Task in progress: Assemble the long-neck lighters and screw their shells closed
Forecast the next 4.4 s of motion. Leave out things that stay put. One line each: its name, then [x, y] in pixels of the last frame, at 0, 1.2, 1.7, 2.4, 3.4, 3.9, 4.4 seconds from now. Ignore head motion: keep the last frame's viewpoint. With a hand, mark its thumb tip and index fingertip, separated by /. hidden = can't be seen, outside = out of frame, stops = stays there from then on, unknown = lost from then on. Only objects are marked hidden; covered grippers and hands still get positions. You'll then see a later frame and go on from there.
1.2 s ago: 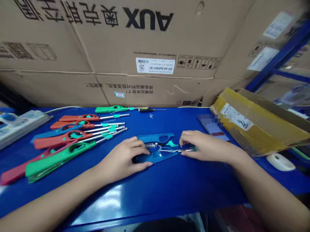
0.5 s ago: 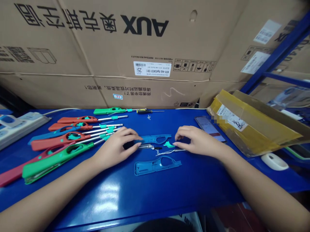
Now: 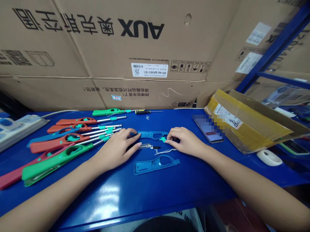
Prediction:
green plastic trigger: [164, 139] [158, 140] [158, 140] [158, 140] [162, 136] [163, 138] [150, 147]
clear lighter gas tank: [143, 146] [142, 146] [142, 146] [142, 146] [141, 143] [137, 145] hidden
left hand: [141, 144]/[142, 136] [144, 148]/[147, 143] [147, 154]/[149, 150] [147, 157]/[149, 149] [146, 152]/[150, 148] [141, 146]/[142, 144] [152, 152]/[155, 145]
right hand: [166, 141]/[169, 143] [159, 149]/[158, 147] [163, 142]/[163, 142] [168, 144]/[167, 142] [169, 139]/[170, 140] [170, 140]/[172, 144] [160, 152]/[160, 152]

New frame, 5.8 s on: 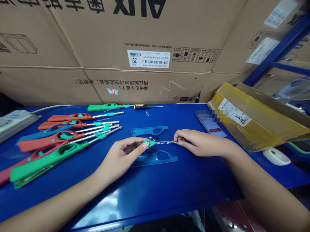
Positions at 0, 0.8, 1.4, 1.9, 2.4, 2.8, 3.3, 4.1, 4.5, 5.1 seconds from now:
green plastic trigger: [150, 144] [159, 140] [182, 132] [183, 141] [181, 139] [178, 138] [176, 136] [166, 144] [164, 145] [165, 154]
metal lighter neck with wires and igniter: [174, 142] [176, 144] [176, 144] [177, 148] [175, 158] [173, 155] stops
left hand: [151, 145]/[151, 143] [161, 145]/[163, 139] [152, 140]/[154, 140] [155, 143]/[157, 142] [153, 169]/[157, 152] [151, 164]/[155, 150] [148, 157]/[155, 154] [149, 159]/[153, 156] [149, 160]/[153, 156] [150, 162]/[154, 158]
right hand: [179, 143]/[177, 146] [160, 146]/[154, 135] [182, 137]/[177, 133] [180, 149]/[180, 149] [180, 160]/[181, 161] [179, 155]/[177, 160] [175, 144]/[166, 136] [168, 146]/[156, 146] [164, 150]/[160, 144] [167, 161]/[160, 154]

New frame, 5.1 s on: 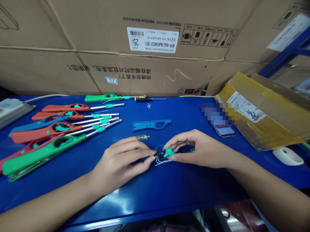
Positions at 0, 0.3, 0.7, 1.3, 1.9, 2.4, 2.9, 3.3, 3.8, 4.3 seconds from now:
blue lighter shell half: [157, 154] [157, 154] hidden hidden hidden hidden hidden hidden [150, 158] [150, 155]
green plastic trigger: [169, 152] [164, 156] [164, 153] [163, 153] [162, 156] [162, 154] [162, 154] [162, 153] [159, 150] [159, 149]
left hand: [152, 160]/[157, 156] [153, 161]/[158, 157] [153, 157]/[158, 154] [154, 157]/[158, 153] [154, 157]/[161, 154] [155, 155]/[159, 151] [154, 154]/[158, 155] [154, 152]/[158, 152] [155, 165]/[159, 151] [149, 160]/[157, 148]
right hand: [171, 160]/[163, 152] [166, 161]/[157, 153] [164, 162]/[161, 153] [163, 160]/[158, 152] [161, 164]/[159, 156] [162, 162]/[161, 154] [160, 161]/[160, 153] [161, 160]/[157, 153] [160, 154]/[156, 146] [158, 152]/[159, 149]

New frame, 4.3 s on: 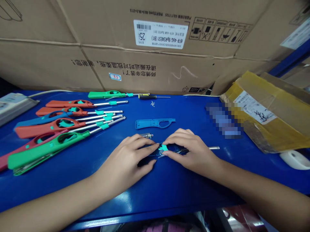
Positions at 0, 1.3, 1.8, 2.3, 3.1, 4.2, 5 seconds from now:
blue lighter shell half: [155, 154] [158, 153] [157, 154] [157, 153] [156, 149] stops
green plastic trigger: [164, 148] [165, 150] [165, 157] [164, 155] [159, 148] stops
metal lighter neck with wires and igniter: [182, 151] [185, 150] [183, 155] [182, 154] [182, 146] [181, 145] [180, 144]
left hand: [154, 159]/[162, 147] [155, 157]/[163, 147] [161, 159]/[166, 152] [161, 157]/[164, 155] [156, 149]/[162, 138] [147, 156]/[160, 140] [147, 154]/[161, 141]
right hand: [163, 151]/[164, 148] [172, 152]/[171, 148] [171, 160]/[165, 149] [169, 158]/[164, 154] [177, 149]/[178, 147] [174, 146]/[169, 146] [176, 149]/[172, 151]

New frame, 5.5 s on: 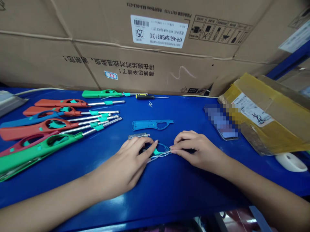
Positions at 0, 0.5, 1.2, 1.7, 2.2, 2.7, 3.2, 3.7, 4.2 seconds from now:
left hand: [146, 159]/[161, 144] [154, 161]/[158, 155] [154, 158]/[160, 156] [156, 158]/[160, 155] [154, 157]/[160, 156] [154, 158]/[159, 156] [154, 162]/[164, 157] stops
right hand: [172, 150]/[171, 154] [170, 159]/[168, 156] [169, 153]/[171, 153] [170, 152]/[170, 156] [176, 155]/[173, 157] [171, 152]/[174, 154] [172, 150]/[173, 152] [171, 151]/[171, 153] [172, 153]/[172, 155]

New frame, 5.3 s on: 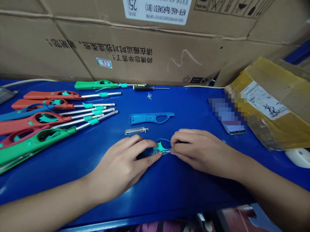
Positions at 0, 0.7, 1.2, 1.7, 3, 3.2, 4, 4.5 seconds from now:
blue lighter shell half: [154, 150] [154, 149] [156, 148] [154, 147] [154, 148] [154, 148] [155, 147] [145, 152]
metal lighter neck with wires and igniter: [179, 147] [181, 146] [182, 146] [181, 144] [180, 144] [182, 144] [187, 145] hidden
left hand: [151, 159]/[163, 155] [152, 159]/[164, 155] [153, 158]/[160, 156] [152, 159]/[165, 153] [153, 157]/[167, 152] [154, 158]/[167, 153] [153, 157]/[165, 153] [131, 136]/[133, 133]
right hand: [175, 152]/[177, 158] [175, 155]/[176, 159] [172, 150]/[174, 152] [172, 148]/[173, 150] [170, 147]/[173, 150] [173, 146]/[173, 150] [177, 144]/[174, 144] [168, 141]/[166, 143]

